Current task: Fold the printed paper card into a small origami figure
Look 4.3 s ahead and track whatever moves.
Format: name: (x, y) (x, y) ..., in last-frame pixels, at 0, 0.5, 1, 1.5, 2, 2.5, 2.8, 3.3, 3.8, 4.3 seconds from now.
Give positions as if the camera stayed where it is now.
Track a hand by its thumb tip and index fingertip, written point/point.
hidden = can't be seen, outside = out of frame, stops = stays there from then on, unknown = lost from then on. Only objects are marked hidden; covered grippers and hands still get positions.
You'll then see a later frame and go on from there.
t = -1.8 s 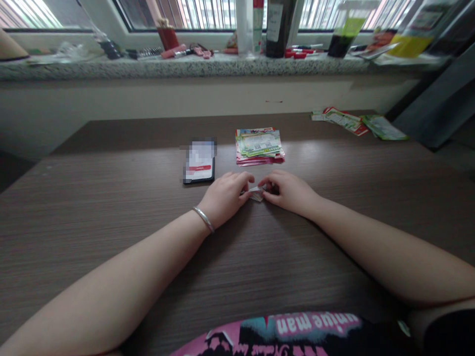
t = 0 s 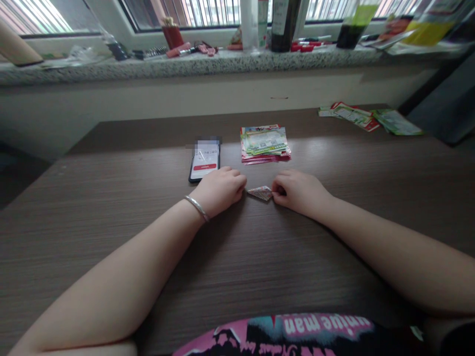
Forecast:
left hand: (240, 187)/(237, 190) (254, 193)/(252, 195) (248, 195)/(250, 194) (261, 193)/(254, 194) (255, 196)/(256, 197) (253, 200)/(255, 202) (251, 206)/(253, 207) (247, 206)/(255, 205) (256, 198)/(265, 190) (258, 196)/(258, 183)
right hand: (274, 193)/(276, 194) (274, 193)/(275, 194) (274, 203)/(266, 200) (266, 194)/(267, 195) (270, 195)/(269, 197) (272, 197)/(271, 200) (275, 196)/(275, 199) (279, 189)/(272, 190) (270, 194)/(273, 187) (273, 188)/(280, 191)

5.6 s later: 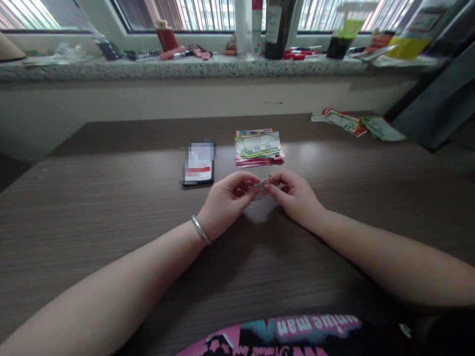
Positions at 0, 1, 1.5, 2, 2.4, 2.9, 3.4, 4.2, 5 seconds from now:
small folded printed paper card: (261, 189) (261, 195) (261, 197) (265, 202) (260, 188) (261, 188) (262, 187) (258, 195) (257, 195)
left hand: (261, 192)/(259, 184) (264, 199)/(263, 192) (266, 203)/(262, 198) (268, 204)/(264, 210) (265, 196)/(256, 201) (264, 198)/(254, 207) (258, 195)/(255, 209) (254, 197)/(250, 196) (255, 201)/(254, 191)
right hand: (265, 186)/(266, 187) (263, 192)/(267, 188) (264, 185)/(267, 189) (263, 189)/(274, 197) (257, 197)/(267, 201) (262, 191)/(270, 199) (259, 195)/(261, 194) (260, 199)/(264, 195) (261, 200)/(260, 186)

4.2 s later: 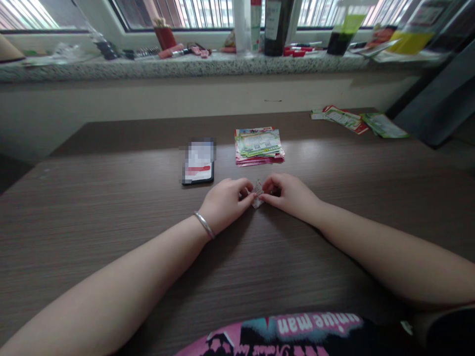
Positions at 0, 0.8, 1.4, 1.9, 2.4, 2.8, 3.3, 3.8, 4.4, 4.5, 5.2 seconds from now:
left hand: (254, 196)/(250, 195) (255, 199)/(254, 189) (255, 197)/(254, 197) (249, 197)/(255, 201) (244, 204)/(252, 204) (246, 203)/(248, 205) (250, 195)/(253, 184) (252, 203)/(248, 194) (251, 191)/(251, 192) (251, 190)/(251, 191) (255, 209)/(263, 207)
right hand: (260, 197)/(264, 194) (261, 198)/(260, 184) (261, 196)/(259, 195) (264, 200)/(255, 201) (270, 198)/(265, 202) (266, 200)/(272, 202) (262, 202)/(260, 193) (262, 201)/(258, 193) (264, 197)/(264, 194) (265, 195)/(265, 194) (266, 198)/(260, 198)

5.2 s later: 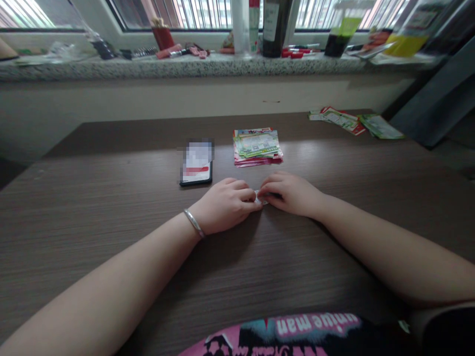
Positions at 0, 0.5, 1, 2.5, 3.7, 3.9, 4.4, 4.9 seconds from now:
left hand: (254, 210)/(263, 208) (244, 197)/(254, 200) (254, 199)/(246, 201) (251, 199)/(254, 199) (248, 202)/(253, 201) (251, 204)/(259, 200) (250, 204)/(249, 202) (249, 197)/(249, 196)
right hand: (266, 199)/(260, 199) (264, 194)/(264, 191) (259, 199)/(263, 191) (262, 199)/(258, 199) (258, 215)/(264, 197) (264, 196)/(260, 190) (274, 193)/(272, 197) (264, 194)/(268, 194)

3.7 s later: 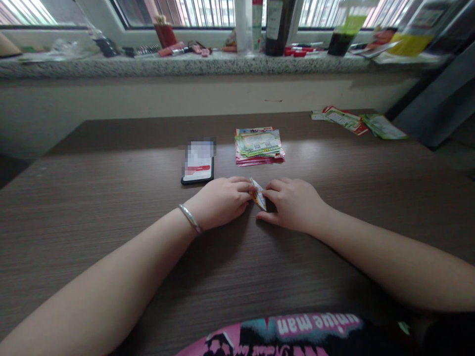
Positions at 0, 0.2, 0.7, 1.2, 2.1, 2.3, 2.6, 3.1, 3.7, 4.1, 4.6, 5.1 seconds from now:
left hand: (249, 202)/(254, 201) (252, 204)/(260, 200) (251, 204)/(250, 202) (250, 197)/(250, 196) (252, 199)/(249, 199) (254, 201)/(251, 201) (255, 204)/(254, 202) (253, 208)/(258, 204) (258, 209)/(259, 203) (259, 208)/(261, 201) stops
right hand: (259, 215)/(265, 197) (265, 196)/(261, 190) (275, 192)/(273, 196) (265, 194)/(269, 193) (265, 197)/(266, 197) (265, 196)/(267, 197) (266, 196)/(265, 196) (267, 199)/(267, 197) (267, 197)/(267, 196) (266, 194)/(268, 195) stops

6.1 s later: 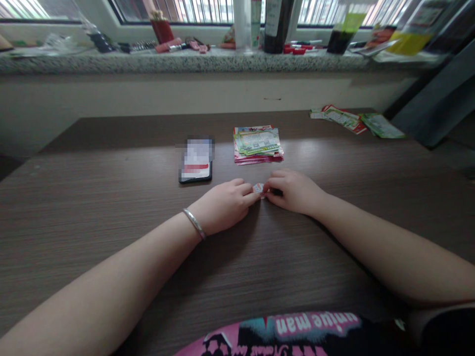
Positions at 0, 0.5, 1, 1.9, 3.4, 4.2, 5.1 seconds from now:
right hand: (267, 193)/(265, 193) (266, 192)/(267, 194) (266, 192)/(271, 194) (270, 193)/(273, 194) (271, 191)/(273, 194) (277, 198)/(272, 198) (284, 190)/(275, 187)

